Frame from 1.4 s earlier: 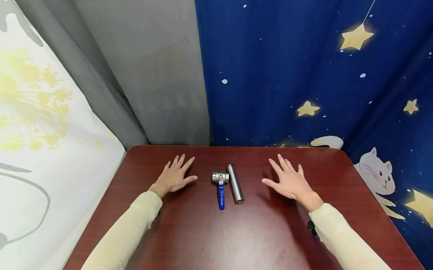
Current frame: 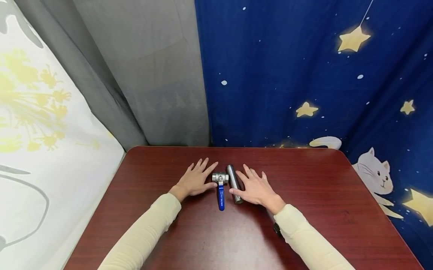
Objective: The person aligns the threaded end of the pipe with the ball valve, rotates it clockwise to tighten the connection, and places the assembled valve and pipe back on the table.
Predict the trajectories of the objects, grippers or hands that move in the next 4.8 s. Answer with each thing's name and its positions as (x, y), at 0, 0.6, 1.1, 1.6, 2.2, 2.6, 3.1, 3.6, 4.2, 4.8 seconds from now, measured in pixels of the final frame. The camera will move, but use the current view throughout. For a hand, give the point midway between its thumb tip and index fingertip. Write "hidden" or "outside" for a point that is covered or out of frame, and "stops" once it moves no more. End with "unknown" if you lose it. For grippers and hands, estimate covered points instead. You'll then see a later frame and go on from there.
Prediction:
ball valve with blue handle: (221, 181) (221, 181) (221, 181) (221, 181) (221, 181) (221, 181) (221, 182) (221, 182) (221, 176) (222, 171)
threaded steel pipe: (235, 184) (235, 184) (235, 184) (235, 184) (234, 183) (235, 182) (235, 182) (238, 178) (244, 174) (248, 168)
right hand: (230, 181) (230, 185) (230, 188) (230, 188) (232, 189) (235, 188) (236, 187) (240, 186) (245, 178) (251, 173)

